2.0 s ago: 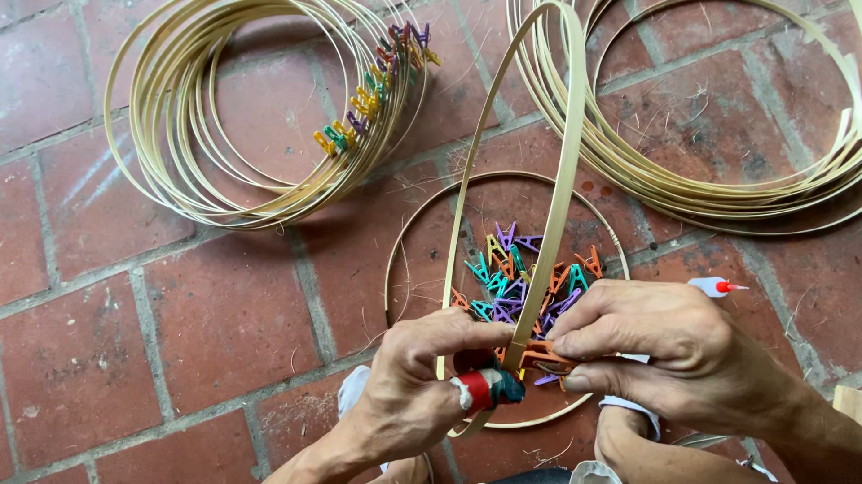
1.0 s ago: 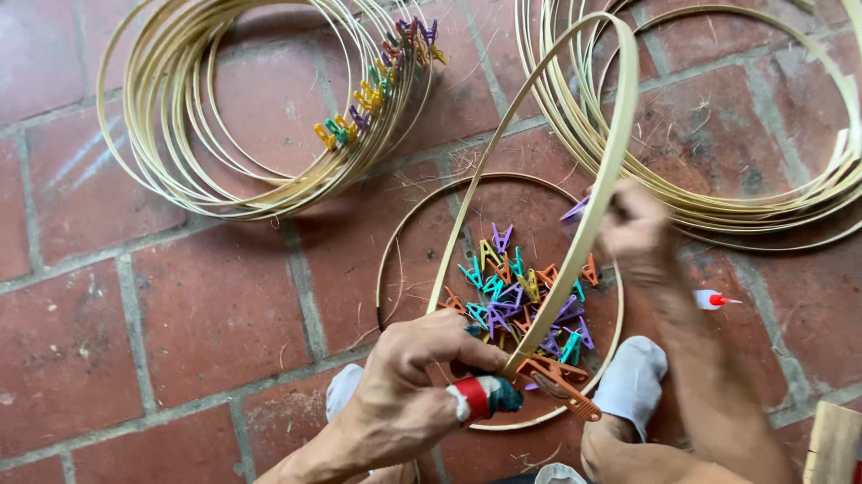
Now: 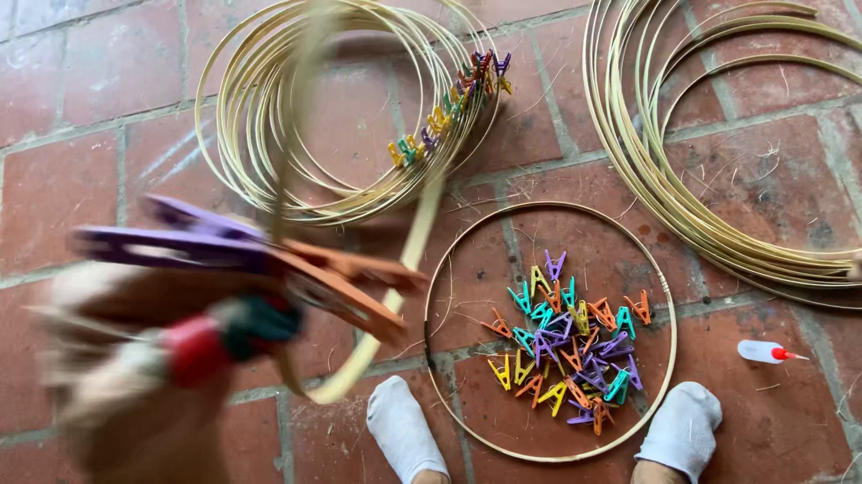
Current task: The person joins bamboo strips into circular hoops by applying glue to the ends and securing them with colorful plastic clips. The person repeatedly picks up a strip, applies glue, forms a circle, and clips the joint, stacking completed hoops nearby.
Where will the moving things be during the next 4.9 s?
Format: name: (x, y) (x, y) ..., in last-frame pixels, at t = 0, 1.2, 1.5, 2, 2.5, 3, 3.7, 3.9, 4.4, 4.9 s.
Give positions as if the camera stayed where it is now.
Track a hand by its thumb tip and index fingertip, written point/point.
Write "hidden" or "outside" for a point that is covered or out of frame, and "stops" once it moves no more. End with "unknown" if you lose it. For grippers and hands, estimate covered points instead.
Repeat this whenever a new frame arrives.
bamboo strip hoop: hidden (666, 234) (694, 367) (520, 444) (471, 454) (504, 471) (502, 462) (516, 464) (517, 468) (527, 461)
purple plastic clip: (175, 239) (380, 167) stops
left hand: (289, 295)/(315, 263) (497, 240)/(497, 227) (602, 270)/(608, 285) (416, 241)/(420, 232) (399, 245)/(396, 227) (398, 252)/(409, 234) (522, 239)/(531, 236) (561, 259)/(581, 263) (576, 261)/(599, 269) (572, 192)/(590, 185)
right hand: (810, 273)/(829, 243) (762, 288)/(766, 288) outside (838, 352)/(856, 319) (659, 295)/(659, 293) (649, 310)/(638, 288) (626, 296)/(621, 279) (626, 305)/(624, 288) (615, 282)/(611, 284) (671, 264)/(663, 268)

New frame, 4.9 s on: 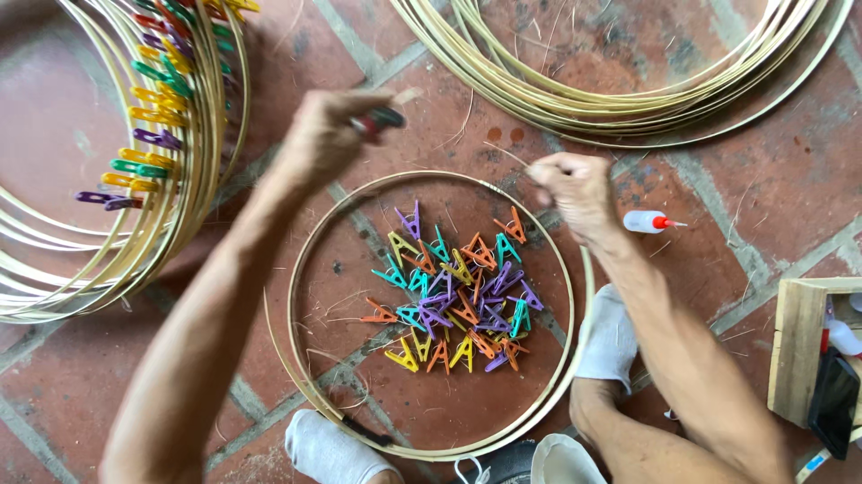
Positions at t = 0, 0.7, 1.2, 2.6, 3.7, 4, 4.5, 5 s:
bamboo strip hoop: (431, 454) outside hidden (264, 219) (266, 196) (268, 226) (253, 236) (334, 188)
small glue bottle with red nozzle: (646, 222) (646, 222) hidden (598, 314) (574, 373) (617, 212) (620, 221) (620, 221)
left hand: (381, 119)/(400, 99) outside outside outside/(349, 384) outside/(345, 400) (361, 478)/(333, 396) outside/(326, 420) outside/(385, 410)
right hand: (525, 163)/(521, 167) outside outside (583, 326)/(604, 267) (582, 398)/(563, 287) (599, 213)/(618, 194) (562, 249)/(543, 235) (528, 317)/(501, 278)

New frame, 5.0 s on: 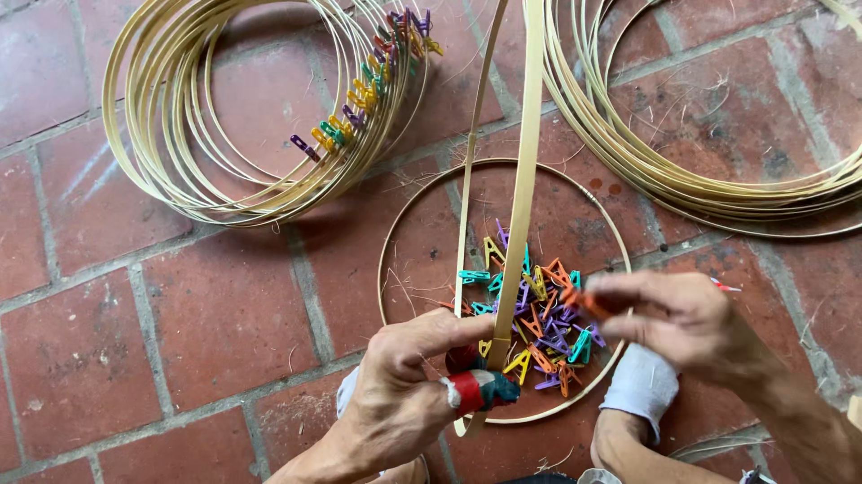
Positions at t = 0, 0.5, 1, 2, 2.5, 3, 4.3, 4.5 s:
bamboo strip hoop: (528, 155) (547, 171) (489, 202) (674, 111) outside outside hidden hidden
bamboo strip hoop: hidden hidden hidden hidden hidden hidden (599, 390) (518, 411)
orange plastic clip: (587, 302) (532, 368) (516, 386) (594, 440) (139, 174) hidden hidden hidden
orange plastic clip: hidden hidden hidden (457, 374) outside (279, 154) (291, 156) (291, 156)
left hand: (503, 401)/(505, 333) (493, 414)/(503, 344) (469, 432)/(470, 358) (501, 426)/(503, 400) (89, 229)/(83, 205) (284, 172)/(292, 168) (533, 314)/(541, 309) (455, 351)/(458, 322)
right hand: (615, 330)/(598, 289) (581, 402)/(552, 350) (583, 300)/(586, 289) (484, 379)/(394, 302) (757, 240)/(770, 211) (762, 237)/(769, 228) outside outside

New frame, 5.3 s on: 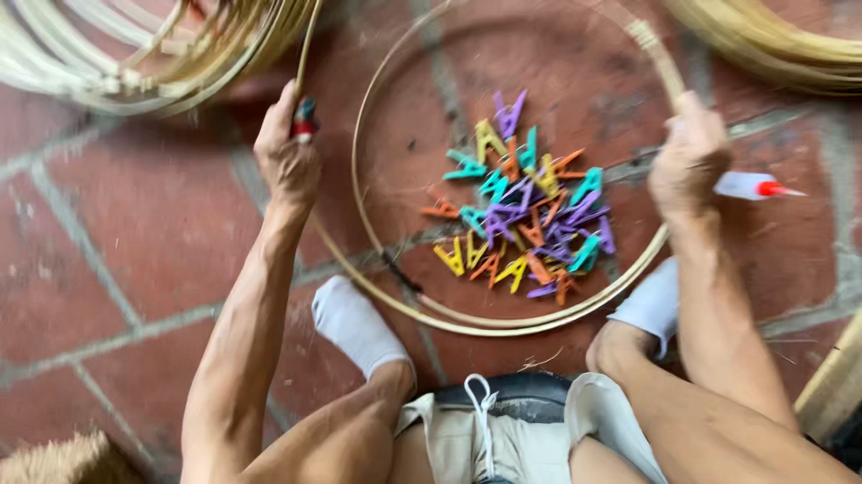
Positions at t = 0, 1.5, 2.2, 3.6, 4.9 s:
bamboo strip hoop: (438, 324) (466, 365) (464, 369) hidden outside
small glue bottle with red nozzle: (748, 186) (748, 186) (748, 186) hidden (772, 226)
left hand: (298, 110)/(294, 81) (543, 105)/(580, 112) (562, 7)/(593, 5) (514, 417)/(567, 391) (470, 331)/(469, 208)
right hand: (686, 123)/(683, 96) (609, 138)/(603, 135) (645, 101)/(641, 104) (618, 466)/(640, 450) (717, 264)/(795, 195)

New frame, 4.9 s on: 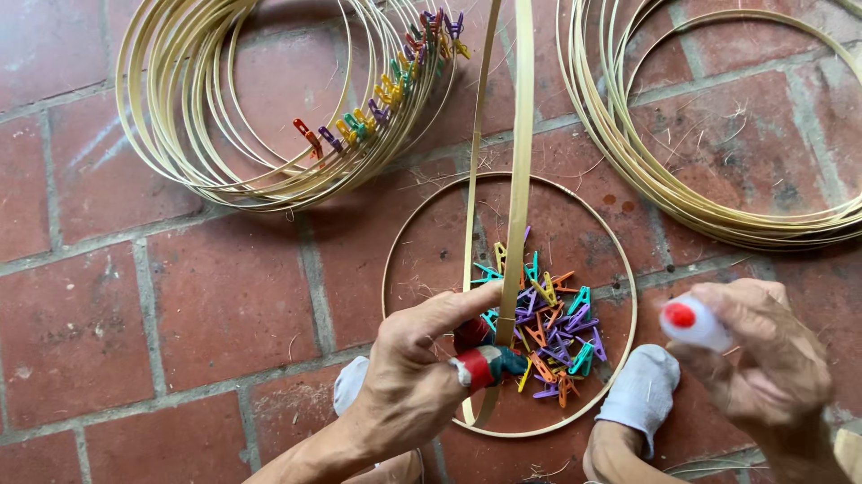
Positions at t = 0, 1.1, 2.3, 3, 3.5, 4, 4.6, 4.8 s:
bamboo strip hoop: (521, 161) (563, 153) (516, 209) (569, 170) (551, 207) (579, 175) (759, 152) (737, 132)
small glue bottle with red nozzle: (696, 323) (657, 361) (711, 316) stops
teal plastic clip: hidden hidden hidden (555, 371) (545, 374) (558, 383) (595, 450) (583, 442)
orange plastic clip: hidden hidden hidden hidden hidden hidden (489, 380) (471, 373)
left hand: (505, 363)/(509, 281) (528, 371)/(535, 292) (502, 407)/(510, 352) (515, 397)/(523, 347) (497, 392)/(510, 344) (503, 398)/(512, 370) (523, 442)/(541, 414) (515, 417)/(522, 398)
right hand: (669, 350)/(703, 302) (646, 387)/(652, 318) (574, 317)/(597, 318) (587, 398)/(557, 355) (590, 387)/(570, 337) (565, 262)/(572, 265) (510, 403)/(456, 316) (501, 393)/(441, 298)

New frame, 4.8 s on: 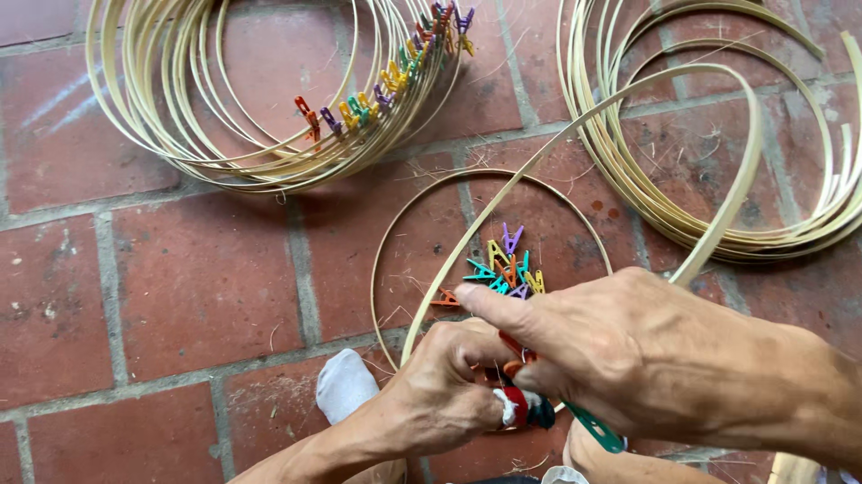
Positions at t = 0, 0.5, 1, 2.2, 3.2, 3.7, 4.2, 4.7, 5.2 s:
bamboo strip hoop: (750, 148) outside (120, 23) hidden hidden hidden hidden hidden hidden
bamboo strip hoop: hidden hidden hidden (569, 202) (538, 432) (508, 427) (409, 426) (433, 422) (467, 445)
teal plastic clip: (594, 426) (252, 89) hidden hidden hidden hidden hidden hidden hidden
orange plastic clip: (516, 356) outside (290, 111) (305, 128) (305, 128) (305, 128) (305, 128) hidden hidden
left hand: (528, 404)/(535, 386) (113, 133)/(107, 117) (287, 124)/(285, 126) (471, 200)/(488, 193) (495, 239)/(501, 212) (387, 188)/(385, 162) (341, 223)/(341, 198) (345, 226)/(343, 205) (368, 242)/(371, 229)
right hand: (526, 379)/(473, 286) (733, 268)/(748, 253) (724, 301)/(726, 299) (656, 290)/(655, 285) (788, 322)/(792, 313) outside (612, 298)/(612, 293) (628, 283)/(625, 256) (597, 280)/(589, 259)

